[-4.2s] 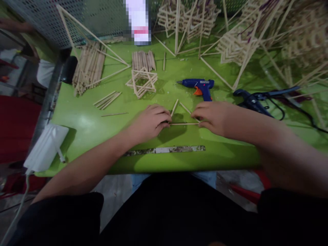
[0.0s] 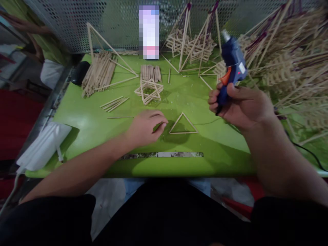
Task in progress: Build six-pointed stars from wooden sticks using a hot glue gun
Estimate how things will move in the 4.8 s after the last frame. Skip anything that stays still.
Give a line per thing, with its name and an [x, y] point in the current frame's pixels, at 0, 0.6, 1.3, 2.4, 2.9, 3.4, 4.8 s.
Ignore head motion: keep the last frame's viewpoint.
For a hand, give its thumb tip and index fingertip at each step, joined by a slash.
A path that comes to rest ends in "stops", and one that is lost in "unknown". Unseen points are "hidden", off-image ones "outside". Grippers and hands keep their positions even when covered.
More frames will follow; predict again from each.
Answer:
blue hot glue gun: [233, 63] [220, 86] [213, 109] [210, 109] [209, 109] [211, 109] hidden
left hand: [164, 124]/[167, 125] [166, 127]/[168, 127] [163, 128]/[166, 125] [164, 128]/[166, 127] [164, 128]/[166, 127] [170, 139]/[171, 129] [169, 138]/[170, 130]
right hand: [217, 89]/[219, 89] [220, 95]/[211, 102] [207, 117]/[206, 126] [207, 112]/[211, 127] stops

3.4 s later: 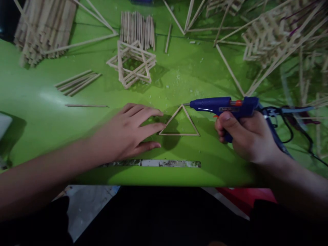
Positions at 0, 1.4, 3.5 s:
blue hot glue gun: [227, 107] hidden [225, 140]
left hand: [159, 143]/[162, 127] [157, 141]/[161, 128] [140, 118]/[148, 113]

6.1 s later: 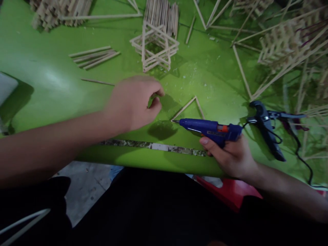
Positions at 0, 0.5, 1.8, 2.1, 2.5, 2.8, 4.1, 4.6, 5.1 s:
blue hot glue gun: [213, 130] [213, 131] [214, 135] [233, 137] [259, 139] [250, 142] [243, 139] [209, 140] [205, 134]
left hand: [156, 97]/[160, 100] [157, 97]/[160, 101] [159, 100]/[160, 101] [160, 100]/[160, 100] [161, 98]/[164, 101] [160, 98]/[162, 100] [181, 126]/[176, 127] [194, 183]/[198, 180] [192, 178]/[194, 173]

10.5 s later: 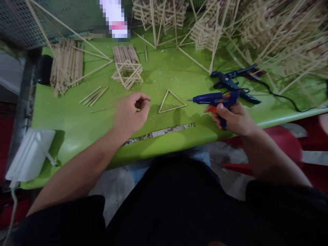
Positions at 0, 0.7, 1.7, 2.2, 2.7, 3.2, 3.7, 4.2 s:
blue hot glue gun: [217, 100] hidden [186, 66] [191, 63] [198, 61] [191, 66] stops

